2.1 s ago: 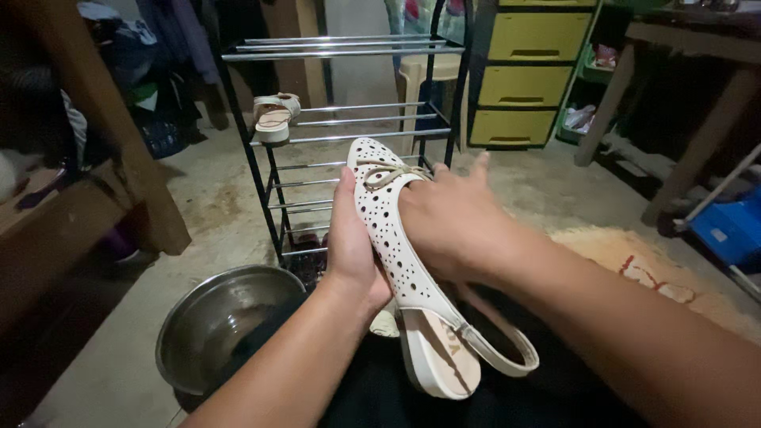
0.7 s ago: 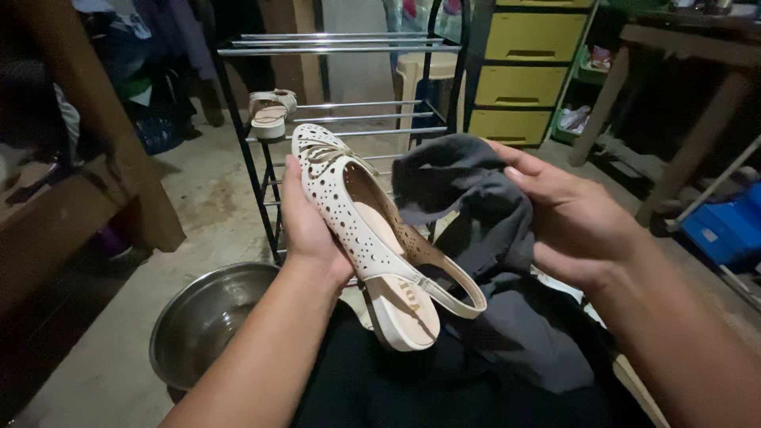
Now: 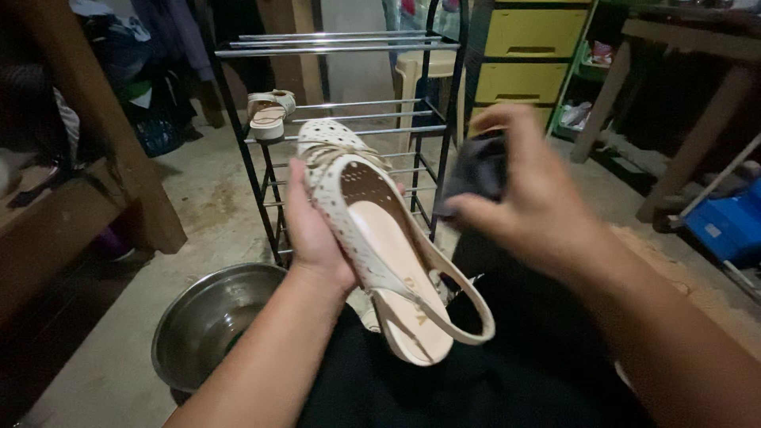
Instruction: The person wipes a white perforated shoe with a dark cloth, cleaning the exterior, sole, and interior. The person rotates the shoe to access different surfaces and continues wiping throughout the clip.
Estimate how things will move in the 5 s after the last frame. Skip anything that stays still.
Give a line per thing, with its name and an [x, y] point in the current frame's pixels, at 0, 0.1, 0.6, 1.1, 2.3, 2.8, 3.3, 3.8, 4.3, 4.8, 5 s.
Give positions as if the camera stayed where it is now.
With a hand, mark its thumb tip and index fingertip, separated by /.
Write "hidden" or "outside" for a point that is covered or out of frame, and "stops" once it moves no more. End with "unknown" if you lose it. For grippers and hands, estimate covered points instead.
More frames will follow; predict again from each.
white perforated slingback shoe: [378, 241] [385, 246] [380, 253] [377, 247] [343, 173] [356, 161] [344, 160] [335, 150] [338, 151] [344, 145] [337, 141]
dark gray cloth: [478, 190] [434, 202] [407, 269] [439, 224] [418, 252] [458, 213] [433, 245] [401, 256] [394, 242] [401, 259] [395, 257]
left hand: [288, 163]/[368, 155] [304, 162]/[369, 150] [308, 163]/[385, 166] [304, 159]/[382, 160] [273, 158]/[317, 124] [303, 146]/[358, 133] [285, 146]/[348, 126] [293, 149]/[352, 131] [308, 141]/[350, 137] [313, 130]/[362, 131] [305, 135]/[363, 136]
right hand: [451, 208]/[476, 127] [420, 237]/[421, 167] [413, 279]/[372, 268] [436, 308]/[369, 248] [415, 294]/[396, 210] [476, 190]/[450, 151] [463, 251]/[411, 213] [390, 195]/[355, 152] [369, 189]/[388, 146] [348, 239]/[357, 193] [361, 257]/[356, 177]

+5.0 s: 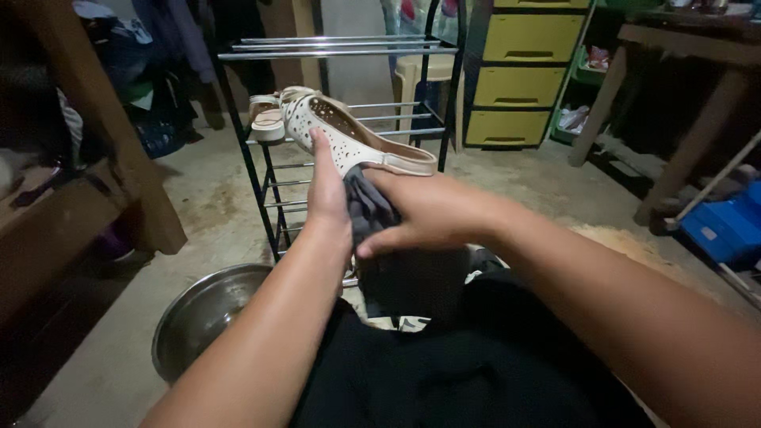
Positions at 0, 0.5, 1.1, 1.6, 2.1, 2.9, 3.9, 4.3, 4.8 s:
white perforated slingback shoe: [342, 143] [334, 156] [382, 166] [402, 190] [404, 192] [393, 181] [305, 145] [318, 134] [314, 144]
dark gray cloth: [398, 256] [475, 199] [441, 158] [424, 192] [423, 198] [413, 260] [502, 191] [444, 202] [441, 203]
left hand: [312, 137]/[368, 138] [295, 140]/[339, 129] [372, 141]/[398, 156] [380, 160]/[412, 189] [381, 165]/[414, 187] [357, 169]/[392, 182] [275, 132]/[330, 140] [312, 126]/[347, 136] [311, 137]/[348, 147]
right hand: [366, 255]/[361, 177] [488, 158]/[488, 150] [424, 142]/[424, 102] [420, 157]/[389, 148] [409, 182]/[392, 155] [422, 281]/[390, 267] [574, 128]/[525, 139] [494, 123]/[456, 142] [459, 149]/[459, 147]

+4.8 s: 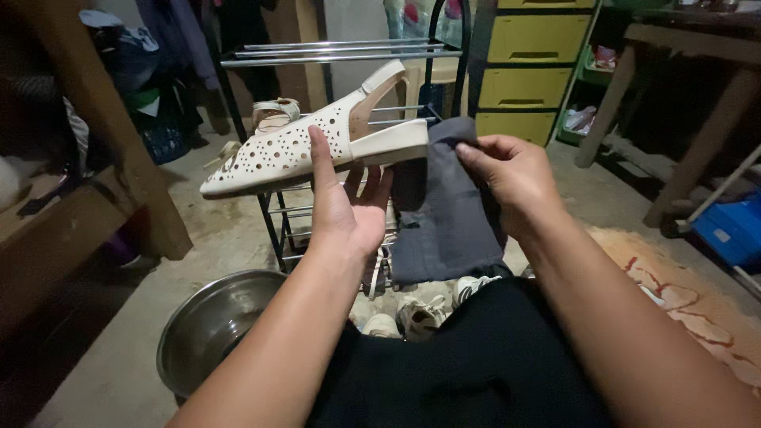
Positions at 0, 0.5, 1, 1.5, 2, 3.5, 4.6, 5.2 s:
white perforated slingback shoe: [314, 145] [317, 159] [333, 173] [342, 174] [359, 162] [343, 159] [345, 173] [356, 166]
dark gray cloth: [445, 204] [453, 183] [485, 144] [439, 196] [493, 180] [452, 196] [433, 203] [451, 206]
left hand: [310, 139]/[349, 147] [343, 144]/[348, 148] [386, 154]/[387, 153] [403, 158]/[408, 154] [401, 159]/[408, 156] [405, 160]/[434, 165] [383, 157]/[394, 151] [366, 156]/[398, 156]
right hand: [463, 149]/[462, 147] [497, 117]/[479, 128] [436, 174]/[427, 135] [453, 123]/[459, 126] [506, 98]/[468, 124] [474, 129]/[464, 126] [422, 149]/[441, 109] [474, 132]/[485, 108]

